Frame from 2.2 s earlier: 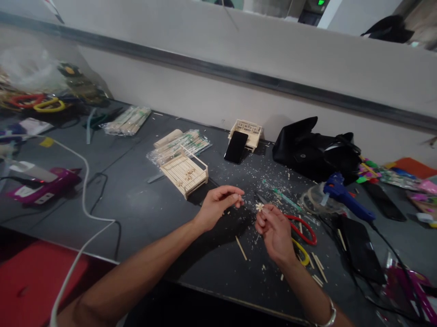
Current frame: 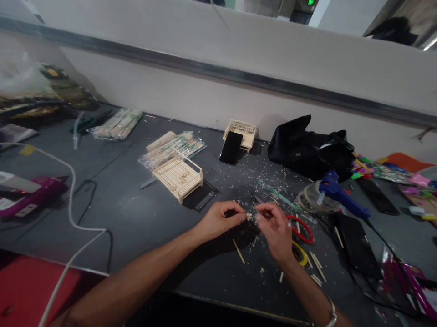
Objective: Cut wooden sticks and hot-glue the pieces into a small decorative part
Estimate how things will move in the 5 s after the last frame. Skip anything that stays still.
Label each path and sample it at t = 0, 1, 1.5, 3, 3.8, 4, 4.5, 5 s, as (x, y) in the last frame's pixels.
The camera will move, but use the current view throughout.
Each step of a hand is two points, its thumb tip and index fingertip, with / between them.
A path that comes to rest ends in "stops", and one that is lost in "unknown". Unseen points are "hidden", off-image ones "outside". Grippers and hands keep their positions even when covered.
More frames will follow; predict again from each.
left hand: (246, 216)/(244, 221) (246, 220)/(246, 226) (247, 221)/(247, 227) (247, 214)/(242, 217) (253, 222)/(247, 216) (252, 220)/(247, 212) (251, 215)/(244, 216) (251, 215)/(244, 217)
right hand: (256, 214)/(256, 211) (253, 221)/(252, 222) (252, 220)/(253, 223) (252, 212)/(250, 212) (250, 211)/(252, 215) stops

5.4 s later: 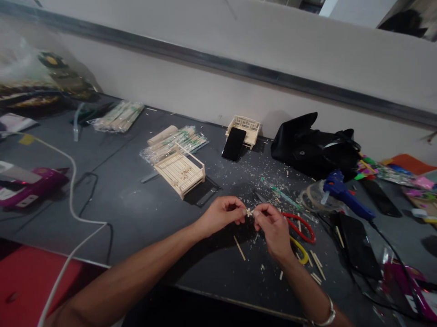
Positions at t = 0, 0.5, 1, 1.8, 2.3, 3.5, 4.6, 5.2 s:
right hand: (252, 210)/(254, 215) (252, 211)/(253, 215) (252, 211)/(253, 215) (263, 209)/(263, 209) (260, 206)/(259, 211) (251, 209)/(252, 215) (254, 208)/(252, 209) (252, 210)/(251, 214)

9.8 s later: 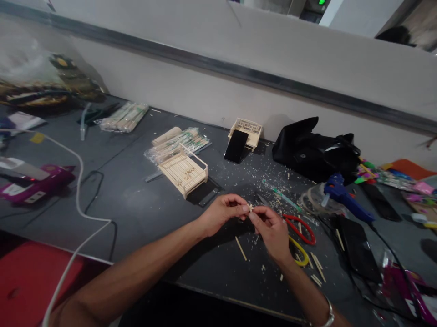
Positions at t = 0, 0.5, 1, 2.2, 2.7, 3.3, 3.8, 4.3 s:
small wooden flower-shaped ornament: (251, 208) (250, 208) (248, 212) (244, 199) (244, 199) (249, 208) (252, 214) (253, 215)
blue hot glue gun: (344, 195) (344, 195) (344, 195) (344, 195) (341, 193) (272, 207) (269, 209) (273, 210)
left hand: (253, 209)/(247, 209) (253, 207)/(249, 209) (253, 210)/(248, 213) (246, 199)/(243, 200) (245, 200)/(243, 199) (253, 208)/(247, 207) (257, 217)/(250, 214) (256, 219)/(251, 216)
right hand: (250, 213)/(249, 214) (250, 212)/(249, 216) (249, 214)/(248, 219) (344, 202)/(346, 182) (338, 200)/(339, 194) (256, 211)/(258, 211) (254, 213)/(255, 215) (257, 212)/(256, 215)

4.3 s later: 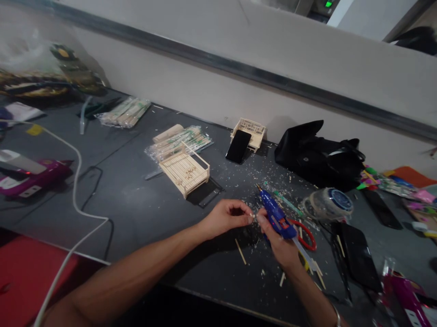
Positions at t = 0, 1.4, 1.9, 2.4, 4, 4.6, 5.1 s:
small wooden flower-shaped ornament: (255, 218) (247, 209) (240, 199) (240, 199) (241, 199) (247, 212) (249, 215)
blue hot glue gun: (277, 214) hidden (275, 228) (276, 228) (284, 223) (277, 215) (275, 218)
left hand: (258, 223)/(252, 219) (248, 213)/(244, 211) (243, 202)/(241, 200) (242, 203)/(241, 202) (244, 204)/(240, 201) (252, 217)/(247, 214) (254, 220)/(250, 217)

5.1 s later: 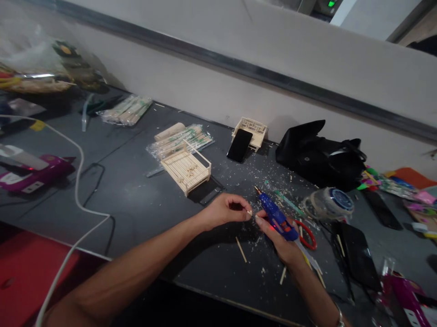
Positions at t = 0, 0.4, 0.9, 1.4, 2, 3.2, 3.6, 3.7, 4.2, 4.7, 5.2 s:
blue hot glue gun: (277, 216) (273, 218) (273, 217) (271, 217) (276, 216) (316, 209) (330, 207) (332, 206) (354, 203) stops
left hand: (255, 219)/(251, 216) (255, 222)/(251, 218) (254, 224)/(251, 220) (252, 224)/(250, 223) (253, 218)/(249, 214) (253, 213)/(248, 207) (251, 211)/(245, 203) (251, 210)/(245, 203) (254, 209)/(248, 206) (256, 219)/(252, 216) (256, 223)/(252, 220)
right hand: (256, 218)/(257, 217) (254, 218)/(255, 221) (253, 219)/(256, 222) (253, 221)/(255, 224) (256, 218)/(256, 219) (294, 204)/(296, 203) unknown

